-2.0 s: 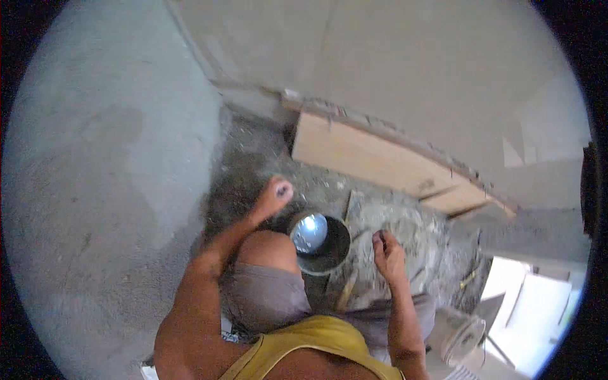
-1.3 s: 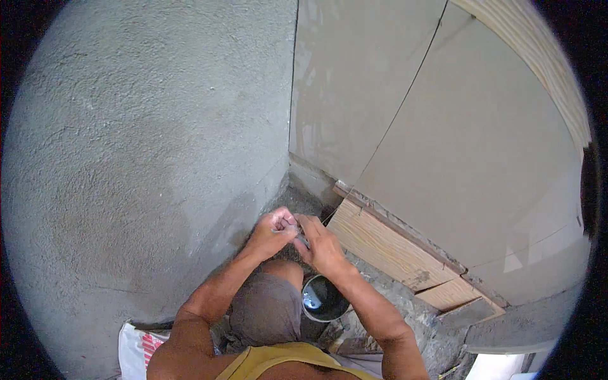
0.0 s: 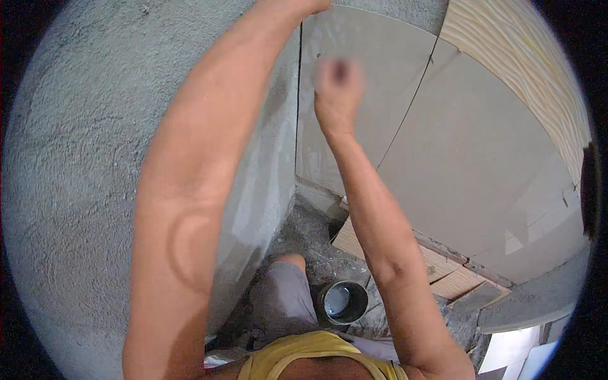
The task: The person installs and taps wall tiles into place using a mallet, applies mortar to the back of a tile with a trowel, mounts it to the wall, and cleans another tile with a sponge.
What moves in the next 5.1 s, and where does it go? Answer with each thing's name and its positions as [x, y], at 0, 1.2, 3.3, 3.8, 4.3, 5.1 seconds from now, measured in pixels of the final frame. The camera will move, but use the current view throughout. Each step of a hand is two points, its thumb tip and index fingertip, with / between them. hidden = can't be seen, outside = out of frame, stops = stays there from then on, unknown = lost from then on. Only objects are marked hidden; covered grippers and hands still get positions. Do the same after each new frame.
small dark shim chip: hidden hidden hidden hidden [283, 212] [298, 20]
left hand: outside [320, 1]/outside unknown
right hand: [326, 61]/[328, 65] [301, 49]/[302, 52] [309, 276]/[312, 273] [300, 268]/[305, 270] [287, 217]/[287, 217] [297, 31]/[300, 28]

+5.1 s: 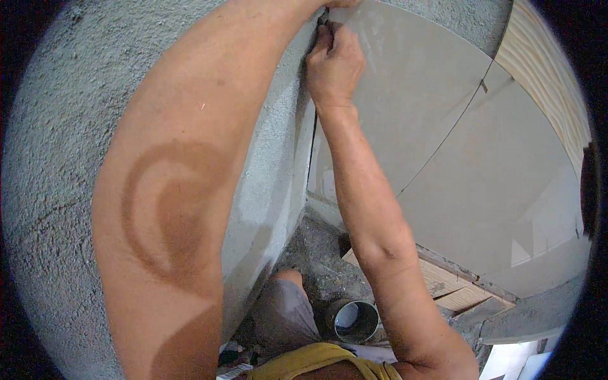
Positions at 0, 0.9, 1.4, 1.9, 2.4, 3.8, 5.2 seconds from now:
left hand: outside outside outside outside outside outside [443, 28]/[433, 17]
right hand: [321, 31]/[325, 27] [321, 26]/[328, 29] [321, 23]/[326, 18] [325, 34]/[331, 24] [324, 21]/[333, 10] [326, 23]/[334, 15] [346, 270]/[352, 274]

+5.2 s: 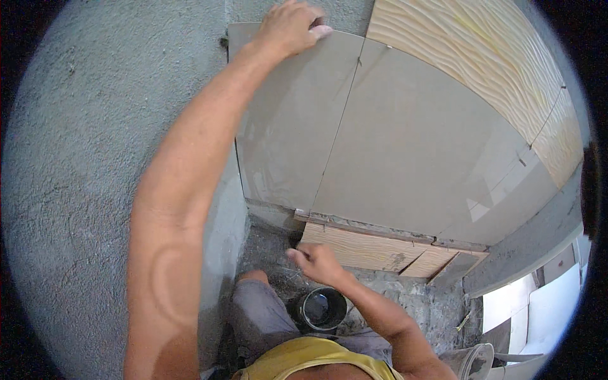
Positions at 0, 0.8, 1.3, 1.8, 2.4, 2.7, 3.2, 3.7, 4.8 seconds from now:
left hand: [322, 29]/[315, 22] [254, 73]/[224, 51] [242, 59]/[224, 36] [242, 61]/[226, 38] [249, 58]/[220, 31] [241, 65]/[223, 37] [250, 66]/[230, 46] [247, 60]/[229, 36] [248, 52]/[235, 37]
right hand: [290, 253]/[299, 257] [284, 67]/[288, 61] [235, 25]/[237, 19] [232, 21]/[236, 18] [232, 27]/[235, 18] [226, 35]/[233, 22] [226, 31]/[233, 20] [231, 28]/[241, 18] [235, 27]/[235, 22]

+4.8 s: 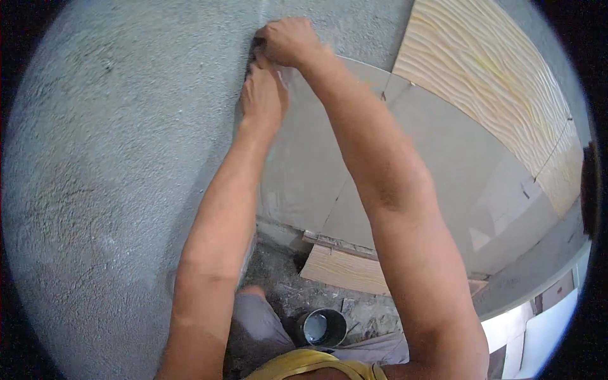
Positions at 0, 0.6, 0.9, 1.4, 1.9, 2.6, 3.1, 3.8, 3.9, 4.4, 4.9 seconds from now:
left hand: [277, 72]/[265, 56] [267, 77]/[257, 57] [261, 73]/[252, 52] [261, 62]/[253, 59] [267, 44]/[269, 35] [273, 41]/[279, 35] [272, 41]/[277, 36] [273, 41]/[277, 35] [275, 40]/[279, 35] [273, 41]/[281, 33] [274, 42]/[277, 38]
right hand: [266, 46]/[265, 40] [257, 49]/[259, 43] [269, 63]/[272, 60] [251, 64]/[244, 66] [255, 57]/[250, 62] [256, 60]/[255, 70] [257, 58]/[257, 65] [255, 54]/[258, 59] [255, 57]/[259, 62] [253, 52]/[258, 57] [251, 67]/[257, 74]

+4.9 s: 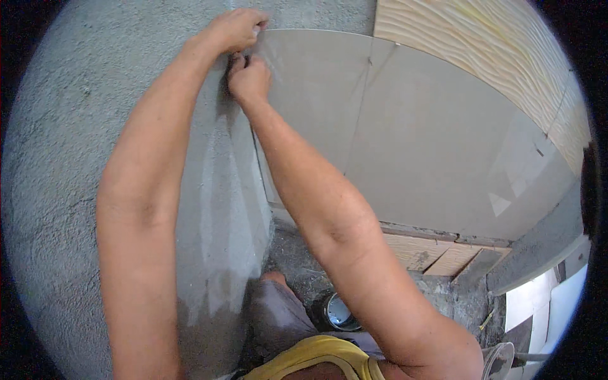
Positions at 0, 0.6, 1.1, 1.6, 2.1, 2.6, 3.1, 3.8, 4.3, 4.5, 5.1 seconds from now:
left hand: [254, 29]/[256, 25] [249, 29]/[257, 26] [260, 27]/[263, 22] [361, 35]/[345, 26] [366, 37]/[345, 27] [369, 34]/[350, 24] [370, 38]/[356, 18] [365, 25]/[355, 16] [332, 234]/[331, 221] [324, 305]/[318, 285] outside/[353, 362]
right hand: [236, 57]/[243, 63] [239, 50]/[242, 60] [241, 67]/[244, 77] [353, 233]/[353, 244] [391, 262]/[387, 269] [386, 261]/[382, 268] [338, 227]/[340, 232] [355, 221]/[360, 229] [430, 219]/[428, 210] [455, 248]/[455, 232] [455, 379]/outside

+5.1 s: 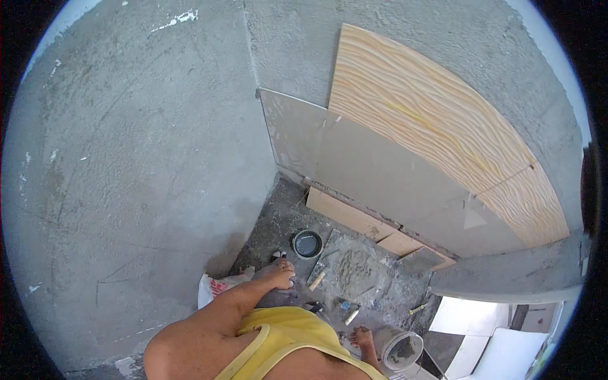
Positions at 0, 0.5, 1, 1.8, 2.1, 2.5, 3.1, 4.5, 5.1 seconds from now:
small cut tile piece: [422, 260] [422, 260] [422, 260] [422, 260] [422, 260] [422, 260] [415, 261] [416, 275] [397, 271]
pointed trowel with pale handle: [361, 301] [361, 301] [361, 301] [361, 301] [361, 301] [361, 301] [361, 303] [363, 311] [377, 305]
left hand: [291, 284]/[294, 274] [280, 278]/[285, 270] [276, 286]/[275, 273] [285, 287]/[286, 280] [328, 252]/[326, 248] [404, 262]/[405, 252] [418, 250]/[425, 242] [419, 272]/[421, 268] [394, 277]/[394, 271]
right hand: [355, 327]/[352, 329] [344, 326]/[349, 319] [339, 330]/[334, 333] [336, 344]/[333, 345] [343, 344]/[342, 346] [349, 332]/[345, 333] [349, 317]/[351, 320] [349, 313]/[345, 317] [362, 308]/[363, 312]

